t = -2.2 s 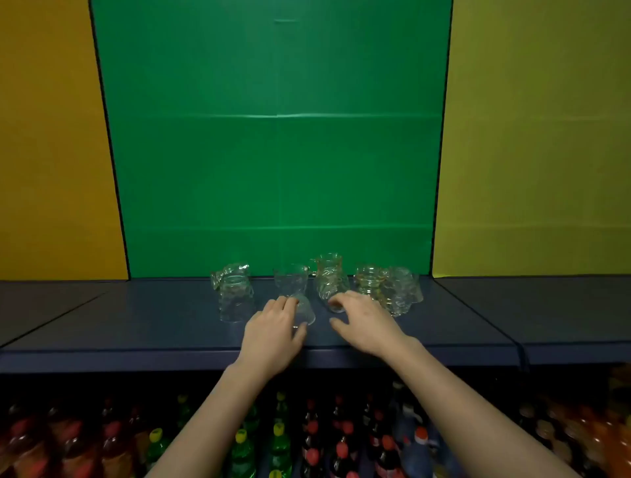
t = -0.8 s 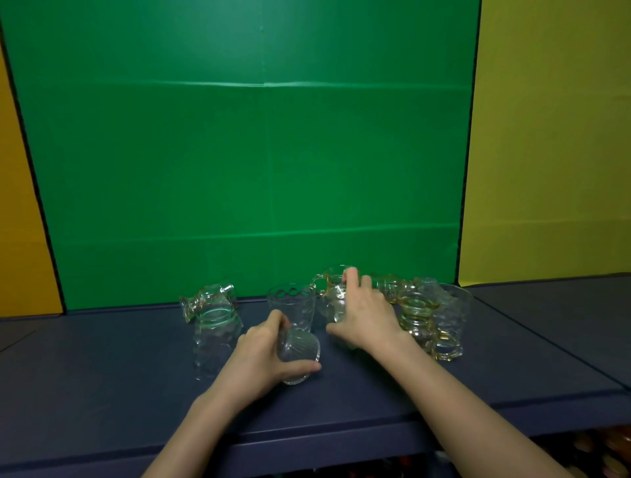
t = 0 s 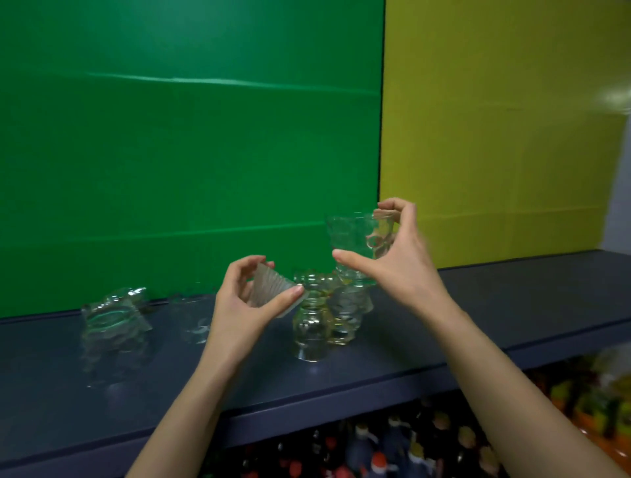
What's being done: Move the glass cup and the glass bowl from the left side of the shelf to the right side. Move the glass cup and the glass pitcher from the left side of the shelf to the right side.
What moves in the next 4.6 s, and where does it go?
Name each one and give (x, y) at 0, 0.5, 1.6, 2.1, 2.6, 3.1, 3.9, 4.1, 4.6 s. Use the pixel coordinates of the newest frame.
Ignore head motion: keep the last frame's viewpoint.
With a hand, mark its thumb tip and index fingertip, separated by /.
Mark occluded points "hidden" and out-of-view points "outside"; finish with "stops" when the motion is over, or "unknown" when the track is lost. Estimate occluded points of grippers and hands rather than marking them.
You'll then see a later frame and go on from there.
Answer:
small ribbed glass bowl: (274, 291) (480, 309) (526, 286) (523, 278) (513, 278) stops
clear dimpled glass tumbler: (360, 248) (571, 283) (575, 270) (566, 266) stops
clear dimpled glass tumbler: (347, 310) (347, 310) (347, 310) (347, 310) (347, 310) (347, 310) (347, 310) (347, 310) (337, 300)
left hand: (310, 294)/(274, 257) (504, 316)/(468, 288) (546, 288)/(513, 265) (557, 280)/(503, 261) (525, 288)/(501, 269) (506, 313)/(491, 311) (369, 361)/(352, 356) (345, 339)/(321, 327) (344, 308)/(321, 292)
right hand: (331, 251)/(376, 203) (550, 288)/(587, 241) (570, 273)/(581, 240) (569, 270)/(569, 240) (590, 255)/(579, 231) (545, 290)/(525, 281) (384, 308)/(374, 277) (361, 297)/(363, 260) (334, 309)/(330, 269)

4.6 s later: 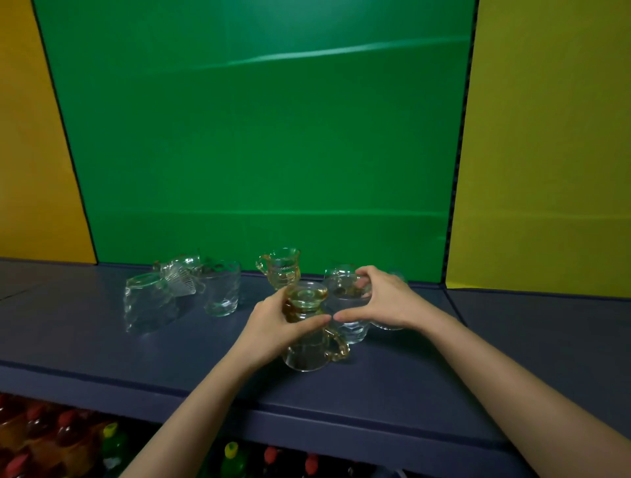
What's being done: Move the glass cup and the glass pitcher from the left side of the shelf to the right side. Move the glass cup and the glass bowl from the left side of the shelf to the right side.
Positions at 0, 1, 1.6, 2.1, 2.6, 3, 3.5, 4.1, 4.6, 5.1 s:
amber footed glass mug: (309, 326) (504, 330) outside outside outside outside outside outside outside outside
clear dimpled glass tumbler: (348, 306) outside outside outside outside outside stops
left hand: (332, 319)/(318, 293) (577, 349)/(546, 302) outside outside outside outside outside outside outside outside
right hand: (331, 316)/(352, 268) outside outside outside outside outside outside outside outside outside

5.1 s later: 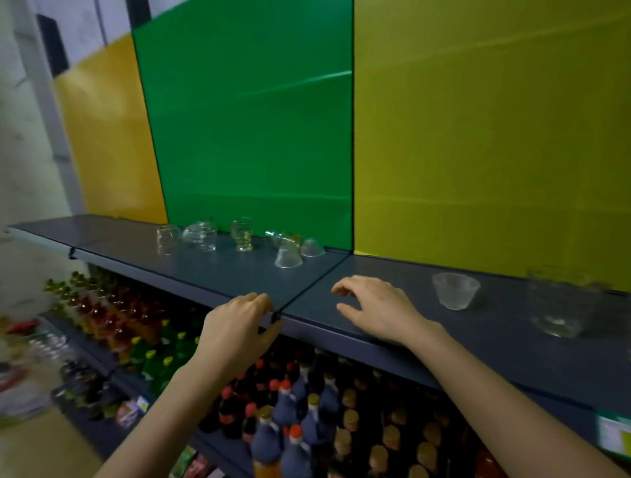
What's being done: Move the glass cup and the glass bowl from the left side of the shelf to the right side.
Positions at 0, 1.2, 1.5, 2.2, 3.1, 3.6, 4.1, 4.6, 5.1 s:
amber footed glass mug: (282, 239) (282, 239) (281, 239) (284, 242) (269, 230) (343, 263) (427, 272) outside outside
small ribbed glass bowl: (288, 255) (286, 256) (288, 241) (294, 242) (336, 258) (448, 314) (472, 315) stops
left hand: (284, 313)/(274, 300) (265, 241)/(260, 224) (278, 240)/(269, 220) (275, 250)/(277, 232) (266, 239)/(271, 204) (344, 280)/(354, 225) (445, 290)/(440, 227) outside outside
right hand: (334, 298)/(329, 284) (269, 260)/(288, 246) (272, 244)/(288, 233) (273, 239)/(299, 227) (315, 259)/(344, 238) (418, 311)/(460, 292) (478, 333)/(510, 302) outside outside

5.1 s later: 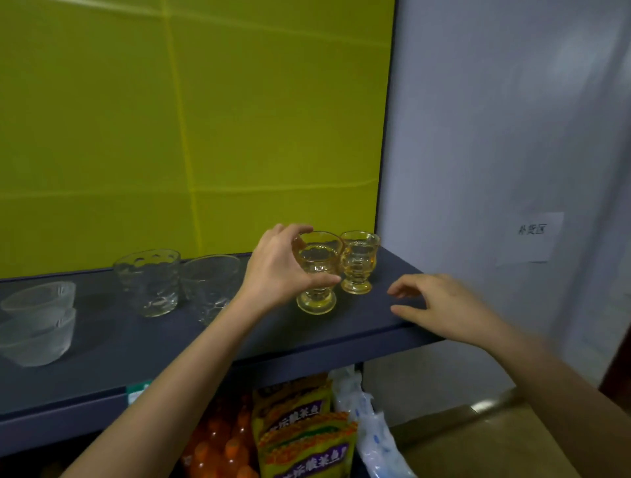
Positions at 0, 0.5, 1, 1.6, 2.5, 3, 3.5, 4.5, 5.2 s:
left hand: (343, 278)/(315, 224) (348, 277)/(309, 236) (328, 270)/(294, 233) outside unknown
right hand: (389, 308)/(386, 295) (396, 299)/(388, 287) (366, 299)/(353, 286) (118, 384)/(101, 358) outside outside outside outside outside

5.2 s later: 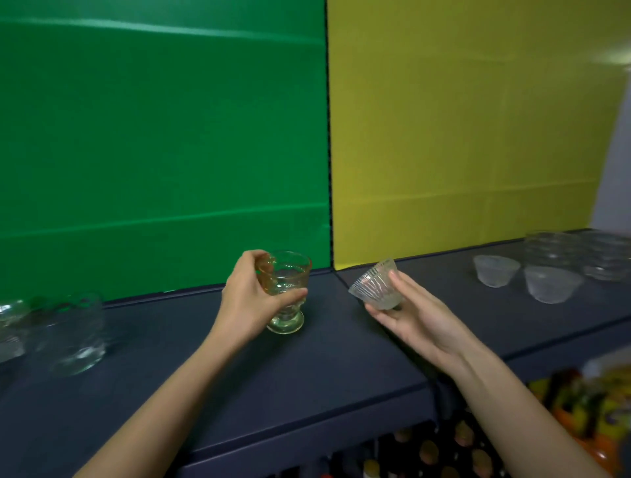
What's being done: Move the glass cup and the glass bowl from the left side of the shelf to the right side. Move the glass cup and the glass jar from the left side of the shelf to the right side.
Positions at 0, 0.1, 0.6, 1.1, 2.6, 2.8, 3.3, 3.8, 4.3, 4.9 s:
amber footed glass mug: (285, 292) (324, 293) (494, 289) (560, 248) outside outside outside stops
small ribbed glass bowl: (378, 287) (417, 290) (596, 297) (613, 283) (587, 280) stops
left hand: (307, 293)/(271, 253) (352, 294)/(313, 252) (542, 292)/(488, 248) outside/(550, 209) outside outside outside outside outside outside
right hand: (388, 272)/(370, 265) (433, 279)/(414, 257) (608, 300)/(616, 275) (626, 288)/outside outside outside outside outside outside/(609, 406) (212, 425)/(189, 405)

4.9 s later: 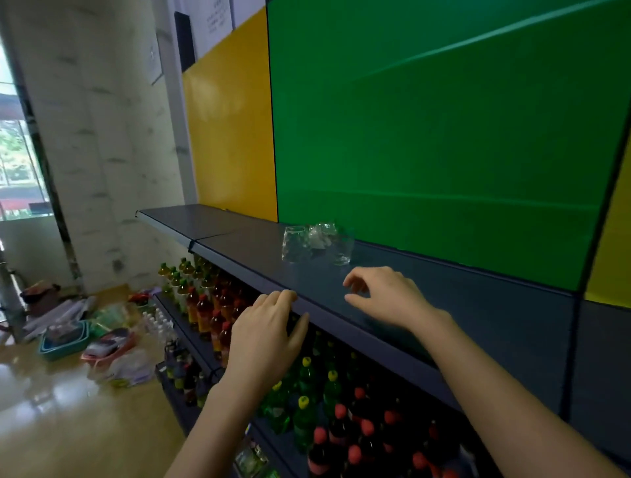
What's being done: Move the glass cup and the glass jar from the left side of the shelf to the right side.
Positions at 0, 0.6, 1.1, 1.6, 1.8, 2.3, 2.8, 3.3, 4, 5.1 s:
clear dimpled glass tumbler: (297, 244) (297, 244) (296, 243) (299, 238) (317, 238) (445, 293) outside hidden hidden hidden
clear dimpled glass tumbler: (339, 247) (339, 247) (339, 250) (343, 251) (364, 261) (587, 379) hidden hidden hidden hidden
left hand: (309, 310)/(299, 293) (292, 248)/(284, 230) (300, 241)/(294, 221) (297, 242)/(302, 218) (311, 239)/(318, 219) (432, 312)/(445, 279) outside unknown
right hand: (343, 292)/(342, 281) (316, 237)/(347, 212) (312, 244)/(343, 222) (311, 247)/(347, 218) (326, 255)/(368, 223) (495, 358)/(604, 303) unknown

